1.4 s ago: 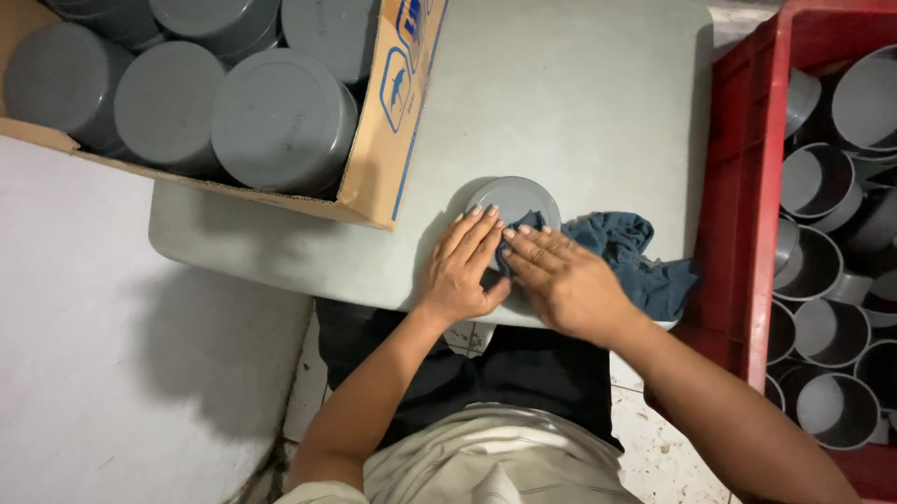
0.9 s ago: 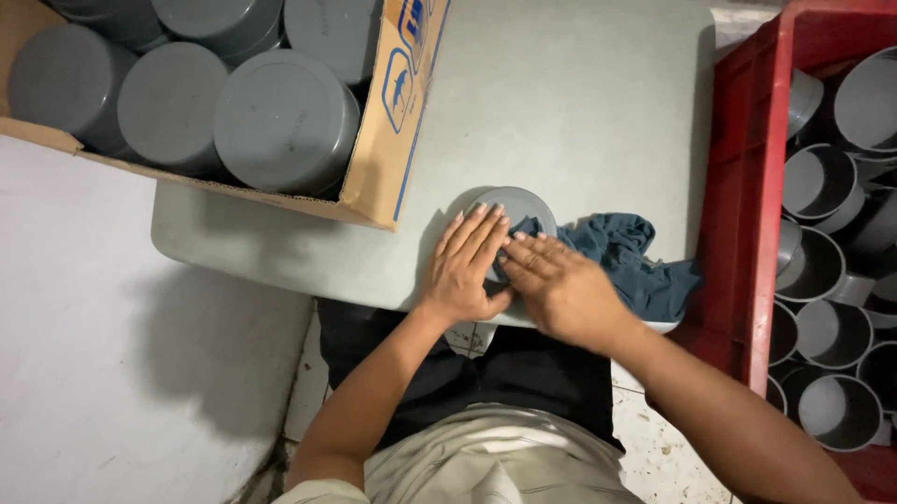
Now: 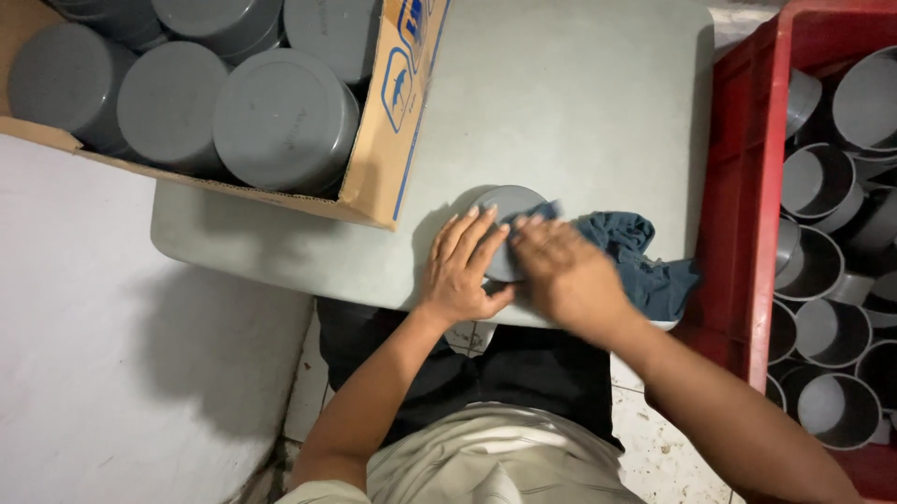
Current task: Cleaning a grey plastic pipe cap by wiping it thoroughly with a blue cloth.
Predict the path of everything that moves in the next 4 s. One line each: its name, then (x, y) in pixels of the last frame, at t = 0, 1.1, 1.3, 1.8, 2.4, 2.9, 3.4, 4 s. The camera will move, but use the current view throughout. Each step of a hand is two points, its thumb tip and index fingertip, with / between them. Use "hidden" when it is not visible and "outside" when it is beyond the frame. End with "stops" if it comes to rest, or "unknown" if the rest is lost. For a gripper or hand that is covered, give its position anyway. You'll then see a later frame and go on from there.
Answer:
blue cloth: (621, 253) (619, 254) (630, 239) (631, 238) (632, 238) (625, 246) stops
left hand: (515, 281)/(509, 226) (511, 270)/(506, 223) (521, 270)/(507, 223) (519, 270)/(505, 224) (519, 267)/(505, 223) (520, 279)/(489, 206) (519, 272)/(496, 206) (511, 276)/(496, 213)
right hand: (510, 278)/(510, 246) (519, 282)/(505, 259) (552, 235)/(545, 212) (552, 239)/(542, 215) (560, 227)/(552, 202) (522, 257)/(521, 218) (509, 249)/(503, 205) (497, 280)/(502, 210)

